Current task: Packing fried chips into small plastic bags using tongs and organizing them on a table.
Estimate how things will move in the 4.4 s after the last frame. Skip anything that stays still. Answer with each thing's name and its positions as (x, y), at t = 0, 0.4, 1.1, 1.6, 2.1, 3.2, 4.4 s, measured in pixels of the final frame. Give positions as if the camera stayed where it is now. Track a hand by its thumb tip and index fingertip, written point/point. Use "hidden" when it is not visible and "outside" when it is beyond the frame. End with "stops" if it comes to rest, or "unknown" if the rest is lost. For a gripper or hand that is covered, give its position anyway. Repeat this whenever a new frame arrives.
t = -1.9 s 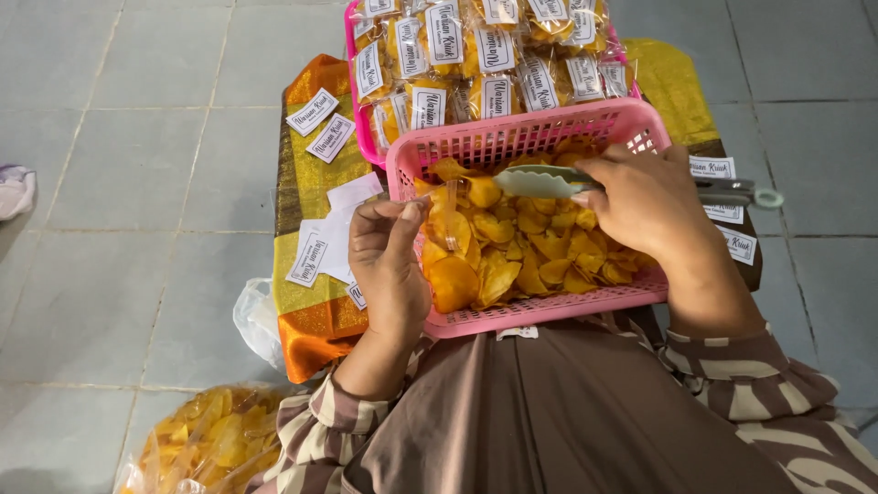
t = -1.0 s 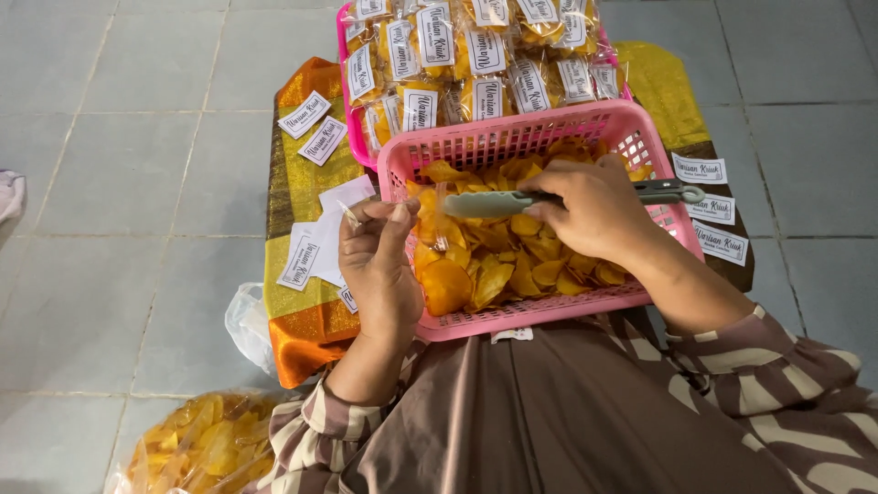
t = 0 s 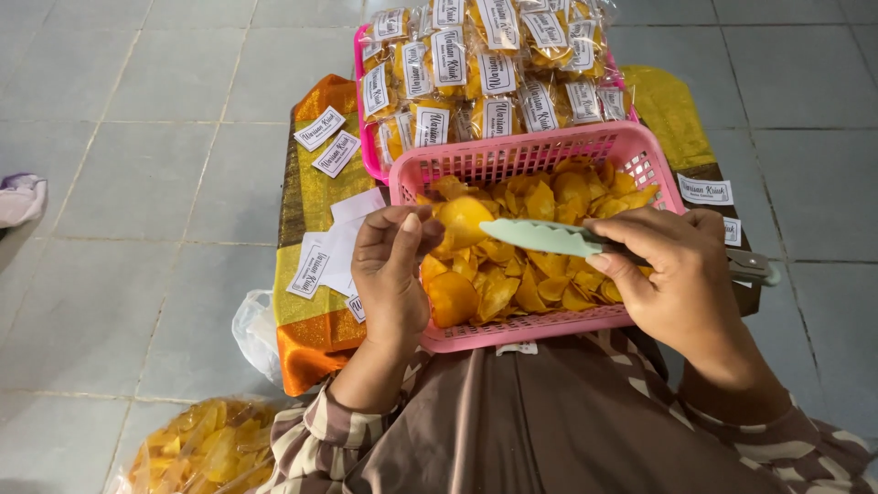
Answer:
mint green and steel tongs: (617, 248) (610, 256) (608, 259) (611, 255) (601, 258) (606, 252) (638, 168)
small clear plastic bag: (429, 228) (445, 216) (445, 206) (445, 195) (429, 190) (447, 208) (447, 194)
round yellow fried chip: (464, 220) (461, 240) (452, 243) (463, 226) (453, 230) (448, 225) hidden
left hand: (412, 225)/(407, 214) (435, 232)/(448, 217) (469, 245)/(500, 237) (469, 243)/(479, 219) (463, 239)/(467, 203) (453, 227)/(464, 200) (443, 214)/(460, 214)
right hand: (594, 259)/(590, 232) (587, 273)/(581, 241) (581, 277)/(576, 245) (594, 270)/(589, 237) (581, 273)/(577, 239) (583, 261)/(580, 231) (609, 184)/(589, 160)

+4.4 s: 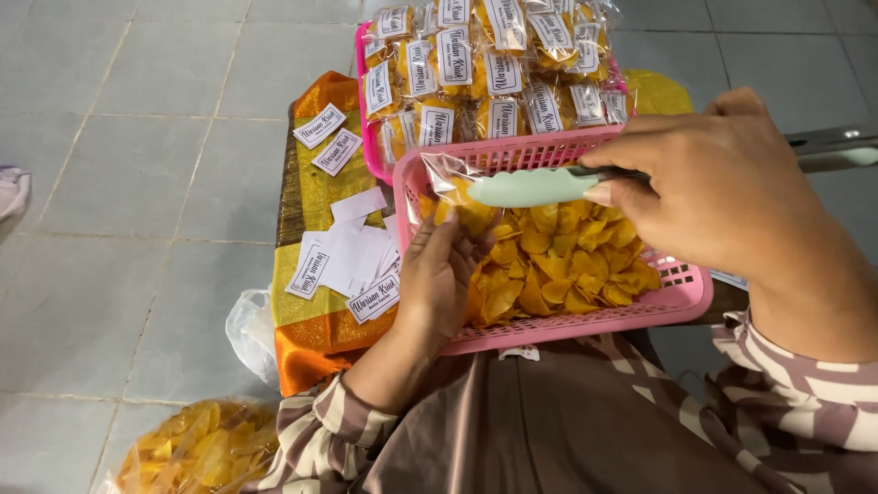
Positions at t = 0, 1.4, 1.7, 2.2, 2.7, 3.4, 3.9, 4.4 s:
mint green and steel tongs: (645, 173) (647, 155) (643, 179) (649, 197) (632, 226) (648, 245) (647, 239) (633, 238)
left hand: (448, 215)/(465, 214) (449, 217)/(473, 211) (467, 219)/(484, 210) (476, 225)/(484, 215) (479, 230)/(490, 218) (479, 229)/(494, 225) (486, 230)/(503, 230) (466, 220)/(487, 220)
right hand: (616, 187)/(596, 163) (586, 166)/(569, 146) (575, 189)/(567, 166) (591, 206)/(579, 177) (595, 232)/(591, 197) (611, 246)/(608, 218) (614, 246)/(613, 218) (608, 239)/(608, 212)

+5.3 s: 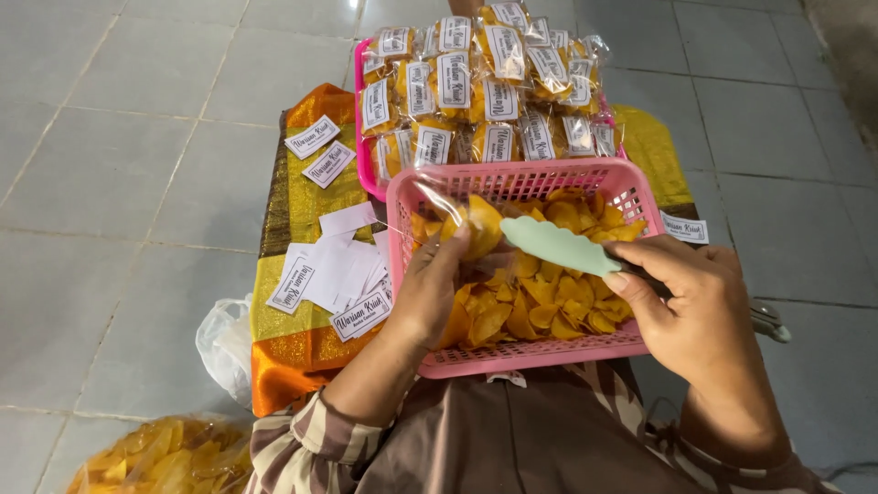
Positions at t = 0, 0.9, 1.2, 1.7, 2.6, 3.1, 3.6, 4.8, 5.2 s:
mint green and steel tongs: (634, 272) (612, 270) (598, 270) (596, 267) (614, 265) (639, 269) (648, 265) (637, 251) (586, 232)
small clear plastic bag: (456, 217) (452, 217) (442, 218) (431, 213) (404, 206) (409, 203) (411, 205) (403, 211) (401, 215)
left hand: (461, 231)/(493, 236) (441, 222)/(466, 211) (474, 234)/(480, 223) (456, 227)/(452, 215) (400, 221)/(400, 199) (377, 219)/(404, 201) (375, 223)/(401, 211) (368, 225)/(395, 194) (367, 225)/(396, 199)
right hand: (609, 275)/(609, 246) (586, 272)/(585, 243) (567, 267)/(569, 249) (569, 264)/(569, 239) (563, 264)/(548, 231) (605, 272)/(606, 235) (612, 259)/(603, 227) (595, 222)/(579, 212) (504, 240)/(505, 246)

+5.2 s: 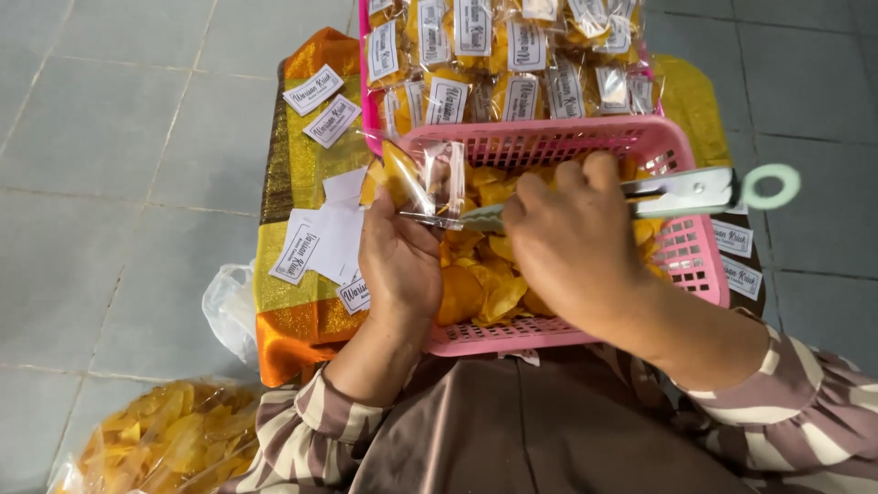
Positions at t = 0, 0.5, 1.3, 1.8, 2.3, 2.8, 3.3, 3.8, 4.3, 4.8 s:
mint green and steel tongs: (624, 200) (667, 204) (663, 271) (683, 259) (699, 269) (675, 265) (665, 269) (646, 265) (662, 271) (658, 269)
small clear plastic bag: (416, 181) (416, 180) (422, 179) (427, 170) (463, 179) (469, 193) (482, 195) (480, 195) (472, 189) (472, 187)
yellow fried chip: hidden hidden hidden hidden (543, 224) (528, 226) (525, 232) (512, 233) (498, 216) (495, 210)
left hand: (380, 191)/(411, 162) (381, 195)/(413, 164) (382, 192)/(412, 162) (390, 189)/(421, 157) (434, 194)/(447, 197) (461, 208)/(476, 200) (476, 212)/(496, 211) (498, 228)/(501, 204) (473, 208)/(479, 187) (472, 208)/(478, 196)
right hand: (530, 210)/(531, 216) (596, 200)/(574, 175) (606, 266)/(610, 224) (652, 261)/(651, 219) (666, 286)/(664, 237) (650, 282)/(640, 242) (643, 282)/(633, 240) (621, 280)/(610, 242) (637, 282)/(625, 245) (634, 281)/(622, 242)

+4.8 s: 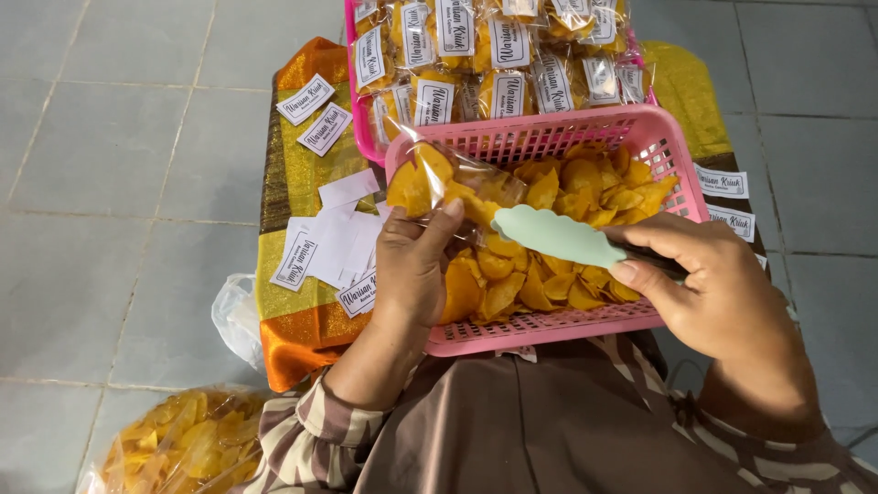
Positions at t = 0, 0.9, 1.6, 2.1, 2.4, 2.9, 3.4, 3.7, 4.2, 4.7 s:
mint green and steel tongs: (642, 259) (647, 254) (638, 251) (615, 262) (613, 262) (612, 260) (617, 244) (680, 232) (661, 254) (663, 261)
small clear plastic bag: (453, 188) (458, 188) (472, 196) (463, 190) (458, 186) (458, 186) (448, 183) (411, 178) (417, 200) (422, 199)
left hand: (453, 209)/(459, 196) (447, 205)/(458, 196) (421, 202)/(460, 208) (449, 202)/(464, 189) (449, 198)/(467, 184) (444, 197)/(460, 195) (426, 192)/(454, 192) (370, 192)/(401, 172) (373, 201)/(398, 179) (362, 198)/(388, 165)
right hand: (619, 272)/(605, 233) (626, 268)/(619, 224) (616, 269)/(611, 231) (592, 272)/(582, 240) (588, 272)/(580, 240) (589, 269)/(580, 235) (589, 250)/(585, 214) (653, 250)/(651, 204) (611, 262)/(585, 227) (603, 278)/(581, 236)

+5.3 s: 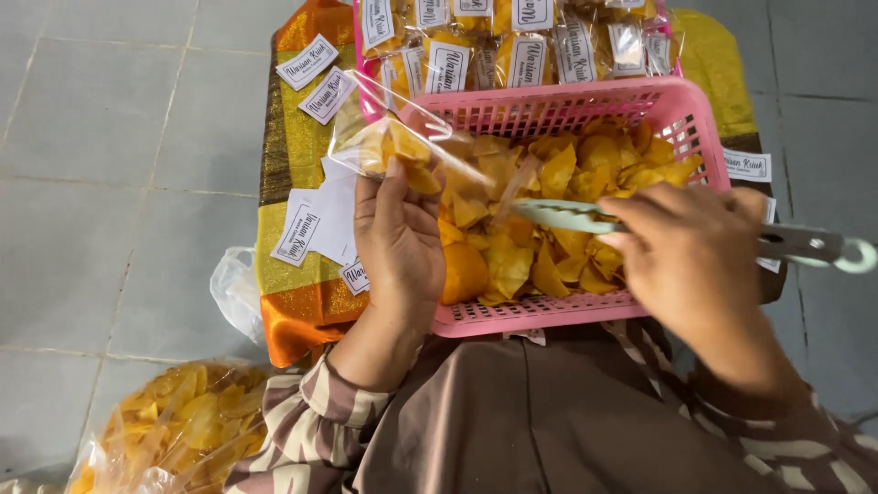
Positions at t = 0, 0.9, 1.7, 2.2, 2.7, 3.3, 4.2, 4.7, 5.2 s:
mint green and steel tongs: (679, 232) (708, 224) (770, 102) (818, 110) (854, 119) (672, 181) (686, 160) (642, 122) (639, 149)
small clear plastic bag: (425, 151) (471, 168) (482, 166) (521, 166) (483, 134) (422, 117) (415, 119) (411, 125) (411, 126)
left hand: (393, 169)/(398, 157) (470, 189)/(469, 171) (459, 191)/(487, 163) (482, 195)/(490, 190) (440, 192)/(443, 180) (389, 189)/(400, 171) (383, 190)/(405, 169) stops
right hand: (620, 219)/(604, 200) (675, 231)/(679, 183) (756, 111)/(731, 70) (798, 116)/(774, 71) outside/(847, 99) (592, 198)/(606, 149) (615, 150)/(595, 142) (551, 159)/(533, 147) (555, 141)/(553, 148)

